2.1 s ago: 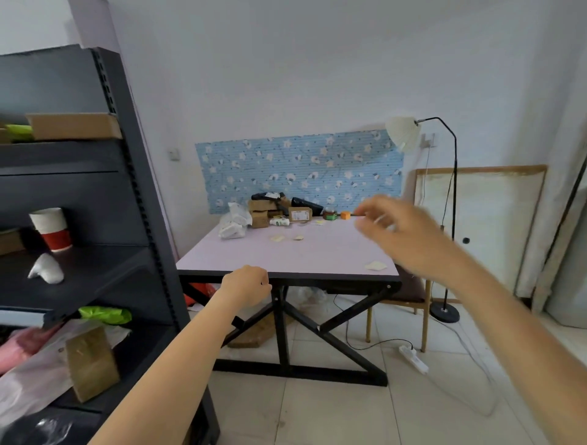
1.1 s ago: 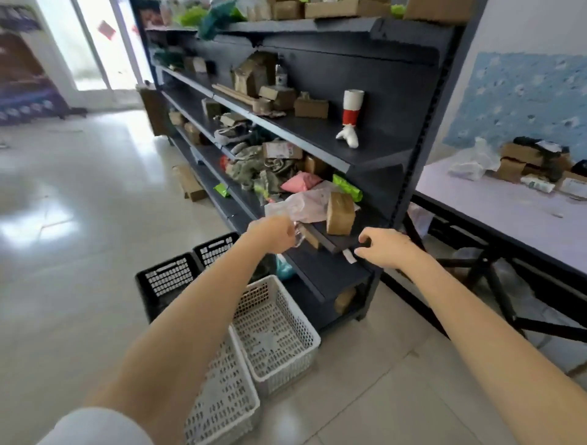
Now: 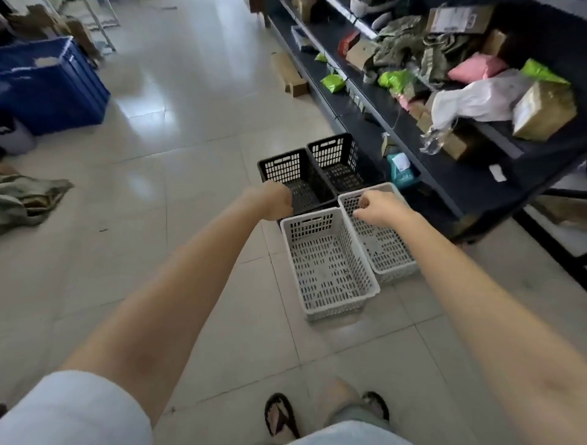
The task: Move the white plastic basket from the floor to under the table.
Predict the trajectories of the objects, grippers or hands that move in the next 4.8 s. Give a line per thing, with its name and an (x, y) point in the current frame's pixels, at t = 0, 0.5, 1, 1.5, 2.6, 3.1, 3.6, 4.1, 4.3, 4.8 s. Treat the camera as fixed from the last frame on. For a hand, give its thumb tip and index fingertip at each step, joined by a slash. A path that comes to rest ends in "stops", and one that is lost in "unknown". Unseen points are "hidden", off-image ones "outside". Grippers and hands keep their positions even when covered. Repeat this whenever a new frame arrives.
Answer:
white plastic basket with narrow slots: (327, 263) (327, 263) (327, 263) (321, 271) (317, 289) (393, 312) (517, 323) (562, 332) (552, 332) (551, 338)
left hand: (287, 206)/(282, 209) (292, 183)/(281, 183) (310, 169)/(308, 172) (312, 209)/(318, 207) (322, 211)/(325, 208) (399, 206)/(392, 208) (526, 210)/(530, 212) (576, 239)/(568, 231) (567, 250)/(563, 241) (555, 261)/(553, 258)
right hand: (355, 211)/(360, 208) (352, 204)/(357, 209) (352, 222)/(355, 227) (335, 268)/(343, 275) (349, 318)/(361, 328) (468, 362)/(493, 382) outside outside outside outside

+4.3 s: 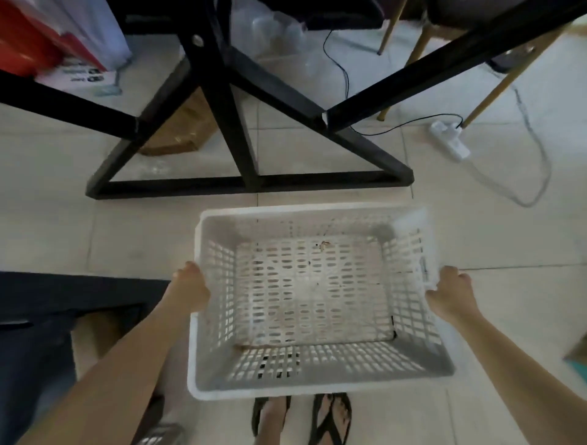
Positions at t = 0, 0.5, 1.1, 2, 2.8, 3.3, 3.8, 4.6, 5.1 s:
white plastic basket with narrow slots: (316, 300) (320, 273) (314, 286) stops
left hand: (198, 284)/(184, 266) (223, 261)/(218, 253) (176, 330)/(179, 339) outside outside outside outside outside outside
right hand: (438, 294)/(446, 275) (409, 276)/(418, 256) (335, 280)/(331, 254) outside outside outside outside outside outside

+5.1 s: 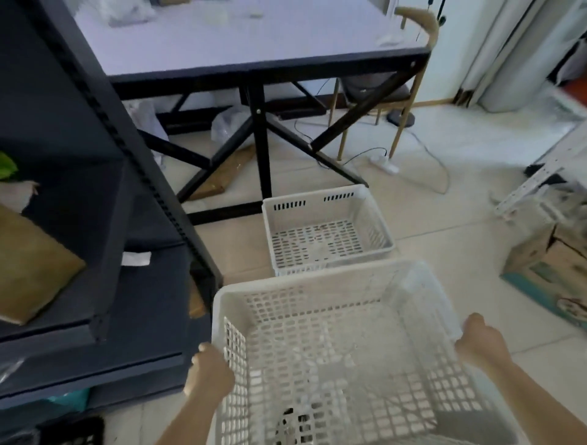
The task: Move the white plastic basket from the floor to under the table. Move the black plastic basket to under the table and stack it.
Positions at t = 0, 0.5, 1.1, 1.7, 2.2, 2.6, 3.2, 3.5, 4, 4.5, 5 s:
white plastic basket with rounded rim: (349, 367) (332, 259) (332, 243) (332, 243) (325, 199) stops
left hand: (220, 371)/(206, 357) (250, 215)/(233, 207) (261, 186)/(252, 183) (265, 180)/(256, 179) (254, 174)/(247, 179) outside unknown
right hand: (468, 344)/(471, 331) (426, 189)/(431, 186) (404, 172)/(410, 167) (398, 165)/(400, 159) (336, 156)/(327, 155) (218, 245)/(204, 244) unknown

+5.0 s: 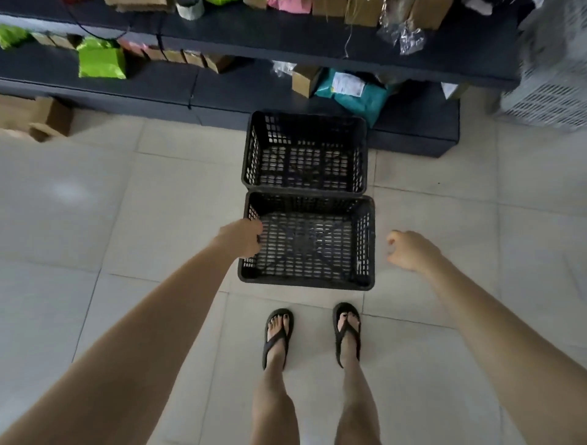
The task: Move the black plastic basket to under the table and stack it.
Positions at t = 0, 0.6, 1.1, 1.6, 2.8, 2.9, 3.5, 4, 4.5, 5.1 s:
black plastic basket with fine grid base: (308, 240) (307, 240) (307, 246) (345, 261) outside outside outside outside outside outside
left hand: (257, 243)/(258, 232) (247, 241)/(253, 227) (245, 244)/(250, 234) (274, 246)/(278, 232) unknown
right hand: (391, 253)/(388, 244) (364, 249)/(369, 236) (363, 255)/(374, 231) (415, 273)/(423, 252) outside unknown

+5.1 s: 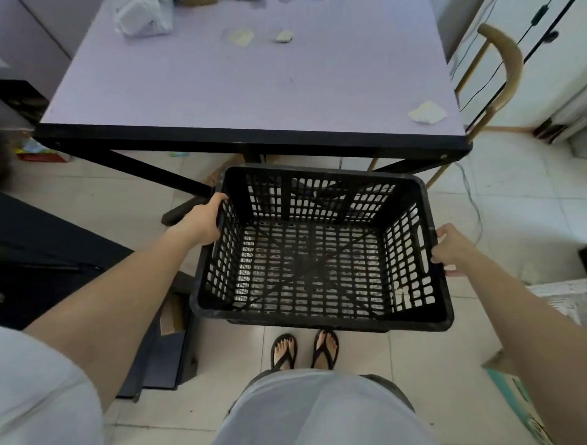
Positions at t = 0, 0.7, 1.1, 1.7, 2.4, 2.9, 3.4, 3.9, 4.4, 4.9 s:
left hand: (217, 232)/(226, 196) (218, 237)/(225, 200) (215, 241)/(218, 204) (215, 237)/(217, 202) (168, 264)/(166, 251) outside outside outside outside outside
right hand: (436, 258)/(433, 237) (443, 262)/(441, 235) (438, 266)/(434, 239) (430, 263)/(438, 241) (330, 216)/(330, 191) (141, 358)/(124, 338) outside outside outside outside

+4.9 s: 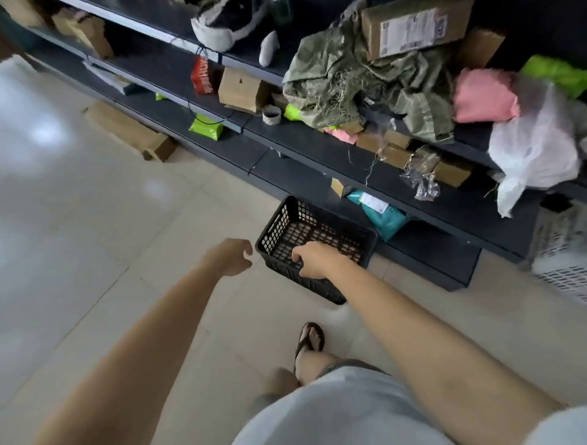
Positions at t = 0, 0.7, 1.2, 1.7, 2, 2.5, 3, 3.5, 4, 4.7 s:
black plastic basket with ribbed base: (316, 248) (316, 248) (314, 247) (312, 252) (316, 268) (343, 294) (418, 334) (572, 407) outside outside
left hand: (247, 259)/(248, 252) (262, 212)/(268, 212) (274, 227)/(278, 219) (271, 226)/(275, 220) (276, 226)/(282, 219) (306, 219)/(313, 209) (394, 235)/(398, 218) (564, 276)/(557, 275) outside outside
right hand: (303, 266)/(295, 259) (306, 241)/(308, 237) (336, 267)/(345, 264) (355, 277)/(361, 266) (365, 293)/(371, 283) (422, 343)/(429, 333) outside outside outside unknown

